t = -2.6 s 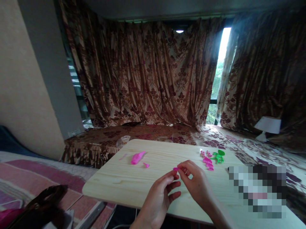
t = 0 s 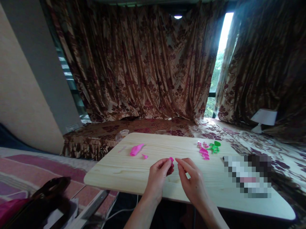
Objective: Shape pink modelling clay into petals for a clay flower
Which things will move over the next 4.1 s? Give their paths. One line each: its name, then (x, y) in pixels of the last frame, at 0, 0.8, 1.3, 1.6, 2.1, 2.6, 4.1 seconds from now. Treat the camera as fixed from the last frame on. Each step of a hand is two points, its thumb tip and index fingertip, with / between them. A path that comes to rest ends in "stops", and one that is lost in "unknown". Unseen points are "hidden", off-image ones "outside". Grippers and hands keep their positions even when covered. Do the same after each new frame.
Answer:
pink clay petal: (171, 160) (177, 161) (178, 159) (177, 159) (178, 162) (182, 166) (177, 160)
left hand: (173, 161)/(174, 161) (180, 161)/(181, 162) (179, 160)/(181, 161) (180, 160)/(182, 164) (180, 161)/(181, 169) (180, 166)/(183, 171) (175, 159)/(179, 165)
right hand: (180, 167)/(174, 158) (183, 161)/(178, 157) (183, 161)/(181, 161) (182, 160)/(180, 160) (181, 161)/(178, 160) (184, 164)/(177, 166) (183, 160)/(177, 158)

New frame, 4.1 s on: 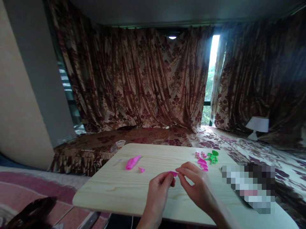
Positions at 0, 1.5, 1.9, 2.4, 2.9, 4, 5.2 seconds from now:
pink clay petal: (175, 174) (208, 170) stops
left hand: (173, 173)/(177, 180) (203, 172)/(206, 174) (207, 174)/(209, 174) (210, 173)/(209, 173) (211, 173)/(210, 173) (205, 166)/(205, 169) (205, 167)/(206, 169)
right hand: (181, 174)/(174, 172) (212, 170)/(210, 170) (212, 169)/(209, 170) (211, 168)/(209, 169) (216, 173)/(210, 172) (217, 173)/(212, 175) (215, 173)/(207, 170)

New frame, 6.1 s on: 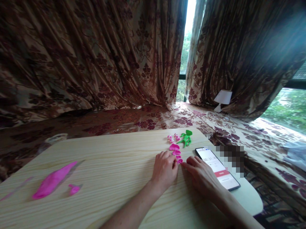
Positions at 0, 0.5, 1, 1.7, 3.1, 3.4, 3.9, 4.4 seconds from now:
pink clay petal: (180, 161) (179, 161) (179, 161) (176, 161) outside outside outside outside
left hand: (175, 162)/(177, 163) (176, 161)/(177, 163) (175, 162)/(178, 163) (162, 163)/(165, 159) outside outside outside outside
right hand: (190, 171)/(185, 170) (190, 171)/(180, 167) (189, 167)/(180, 164) (177, 159)/(178, 163) outside outside outside outside

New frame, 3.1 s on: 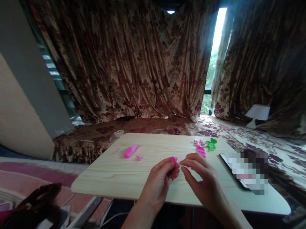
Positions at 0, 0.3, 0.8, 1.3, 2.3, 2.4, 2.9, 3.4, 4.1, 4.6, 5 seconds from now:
pink clay petal: (174, 160) (178, 162) (179, 163) (179, 164) (182, 162) (183, 163) (181, 160) (188, 162) (186, 161) (186, 162) (187, 165)
left hand: (175, 162)/(177, 160) (178, 164)/(179, 164) (177, 165)/(179, 165) (177, 164)/(180, 165) (183, 164)/(182, 163) (184, 164)/(183, 163) (181, 161)/(183, 162) (187, 163)/(189, 170) (188, 165)/(189, 165) (187, 164)/(189, 168) (190, 167)/(191, 175)
right hand: (186, 168)/(181, 166) (185, 172)/(177, 166) (185, 172)/(181, 172) (189, 165)/(184, 160) (188, 167)/(185, 170) (187, 166)/(185, 171) (192, 166)/(187, 162) (194, 170)/(188, 170) (191, 163)/(189, 164) (192, 165)/(189, 164) (192, 166)/(189, 167)

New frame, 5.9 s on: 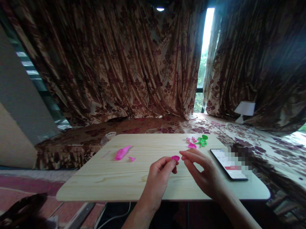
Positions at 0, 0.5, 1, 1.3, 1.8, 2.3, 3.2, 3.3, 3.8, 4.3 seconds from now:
pink clay petal: (175, 158) (174, 157) (178, 157) (185, 156) (196, 153) (195, 153) (195, 154) stops
left hand: (175, 161)/(179, 169) (175, 159)/(178, 168) (179, 158)/(181, 167) (186, 156)/(189, 163) (185, 159)/(187, 159) (194, 158)/(195, 158) (198, 157)/(197, 156) stops
right hand: (186, 162)/(178, 155) (185, 162)/(177, 157) (188, 157)/(181, 150) (189, 154)/(187, 155) (199, 151)/(196, 151) (198, 152)/(197, 155) (203, 153)/(197, 152) (203, 155)/(197, 153) stops

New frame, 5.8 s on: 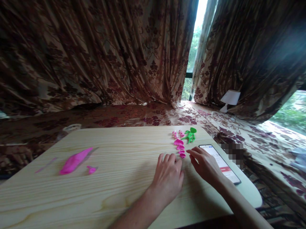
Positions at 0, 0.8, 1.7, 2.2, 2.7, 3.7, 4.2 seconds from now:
small pink clay scrap: (91, 170) (124, 162) (137, 150) (138, 153) (138, 157) (135, 200) (146, 189)
left hand: (184, 171)/(185, 168) (114, 168)/(118, 161) (132, 148)/(135, 149) (133, 149)/(138, 151) (134, 156)/(137, 158) (124, 208)/(127, 221) (126, 209)/(126, 218)
right hand: (193, 157)/(186, 153) (132, 168)/(131, 157) (135, 151)/(132, 150) (135, 155)/(131, 153) (136, 159)/(134, 161) (127, 221)/(119, 213) (138, 203)/(133, 206)

